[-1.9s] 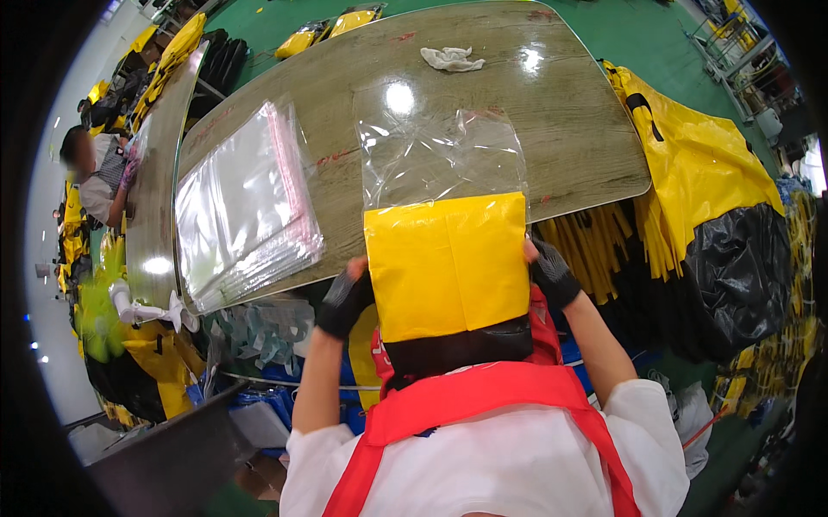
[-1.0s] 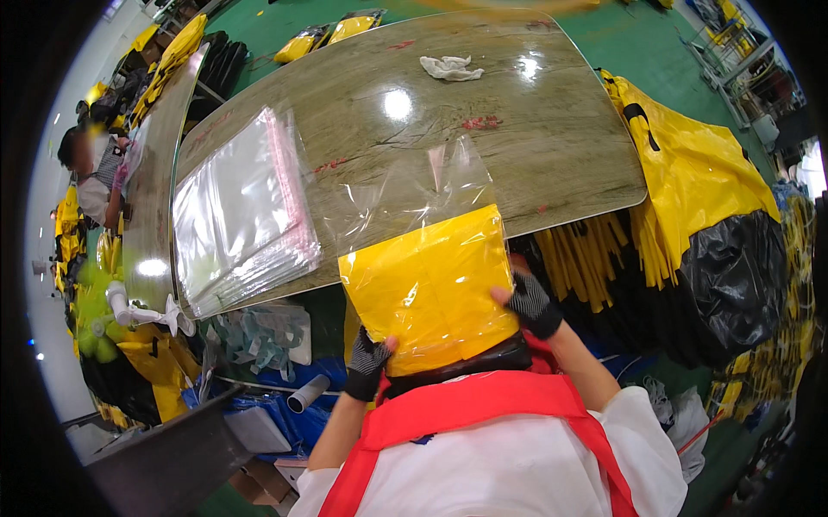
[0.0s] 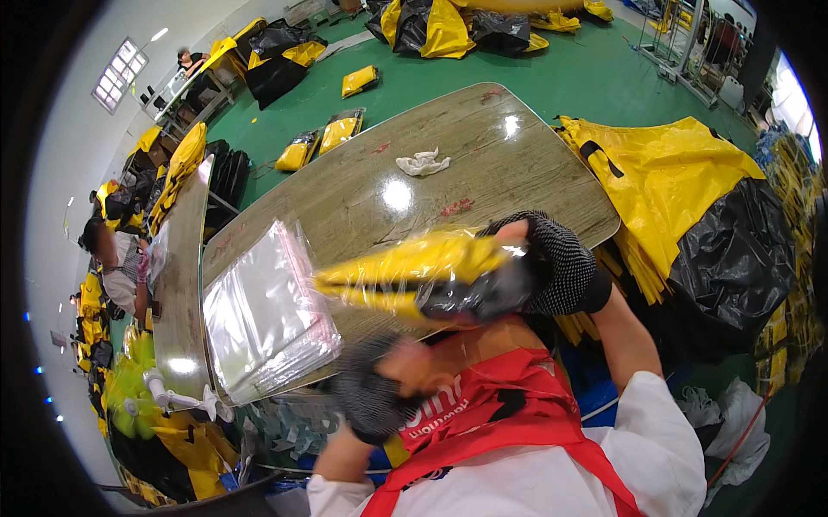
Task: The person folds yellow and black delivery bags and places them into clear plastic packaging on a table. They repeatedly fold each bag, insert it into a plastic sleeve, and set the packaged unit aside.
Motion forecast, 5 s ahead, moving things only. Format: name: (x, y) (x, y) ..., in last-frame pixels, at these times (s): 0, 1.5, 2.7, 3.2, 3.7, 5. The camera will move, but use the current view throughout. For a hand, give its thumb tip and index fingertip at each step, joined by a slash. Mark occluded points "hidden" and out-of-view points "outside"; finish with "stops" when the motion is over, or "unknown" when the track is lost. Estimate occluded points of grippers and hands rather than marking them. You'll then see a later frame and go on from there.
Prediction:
folded yellow and black bag: (433, 275) (458, 339) (440, 330) (438, 359) (307, 96) hidden
clear plastic sleeve: (433, 275) (449, 317) (439, 324) (436, 352) (307, 96) hidden
yellow and black delivery bag: (692, 213) (692, 213) (692, 213) (692, 213) (664, 201) (408, 236)
thin clear adhesive backing strip: hidden (410, 220) (474, 201) stops
left hand: (461, 376)/(437, 342) (336, 261)/(355, 255) (349, 316)/(362, 301) (390, 334)/(366, 311) (297, 172)/(326, 174) (254, 273)/(250, 269)
right hand: (493, 306)/(487, 242) (452, 197)/(451, 193) (500, 246)/(481, 243) (488, 274)/(484, 247) (573, 227)/(573, 208) (556, 167)/(568, 144)

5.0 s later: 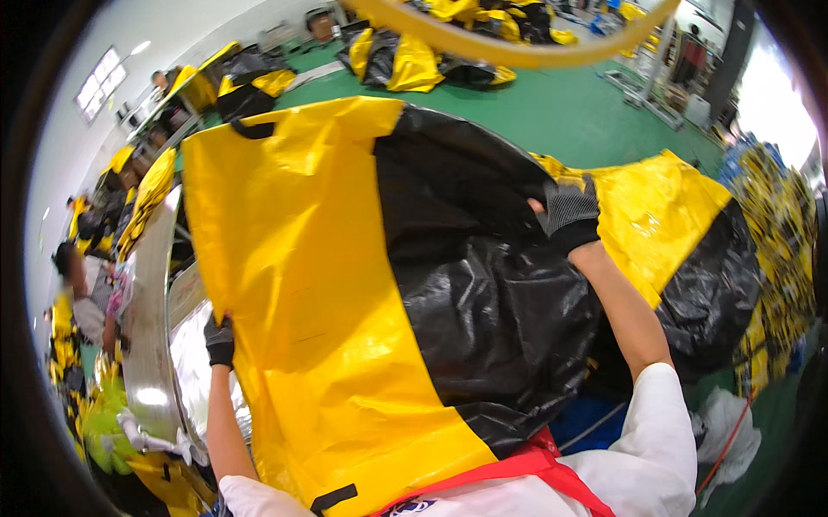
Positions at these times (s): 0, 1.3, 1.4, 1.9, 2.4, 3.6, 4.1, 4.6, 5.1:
yellow and black delivery bag: (382, 284) (416, 343) (416, 346) (430, 356) (429, 359) (397, 349) (402, 337) (426, 327) (428, 325)
left hand: (225, 310)/(221, 306) (249, 360)/(249, 346) (228, 363)/(230, 352) (417, 372)/(410, 322) (404, 374)/(399, 336) (325, 438)/(318, 410) (267, 402)/(262, 404) (328, 360)/(308, 330) (522, 290)/(500, 252)
right hand: (534, 212)/(548, 187) (526, 376)/(514, 366) (530, 378)/(517, 363) (513, 301)/(514, 252) (520, 413)/(502, 390) (462, 275)/(470, 265) (458, 271)/(471, 254) (522, 258)/(539, 245) (567, 251)/(575, 241)

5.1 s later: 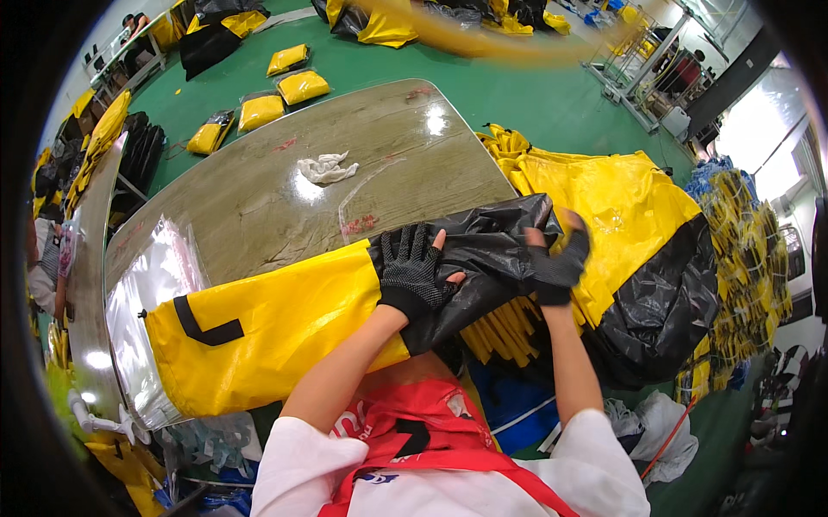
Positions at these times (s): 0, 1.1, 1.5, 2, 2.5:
yellow and black delivery bag: (356, 304) (284, 340) (338, 345) (394, 299) (403, 300)
left hand: (461, 275)/(441, 231) (309, 336)/(293, 301) (242, 424)/(230, 411) (426, 256)/(419, 244) (446, 283)/(454, 240)
right hand: (516, 238)/(526, 227) (307, 329)/(298, 288) (323, 360)/(310, 325) (363, 348)/(357, 328) (465, 352)/(458, 334)

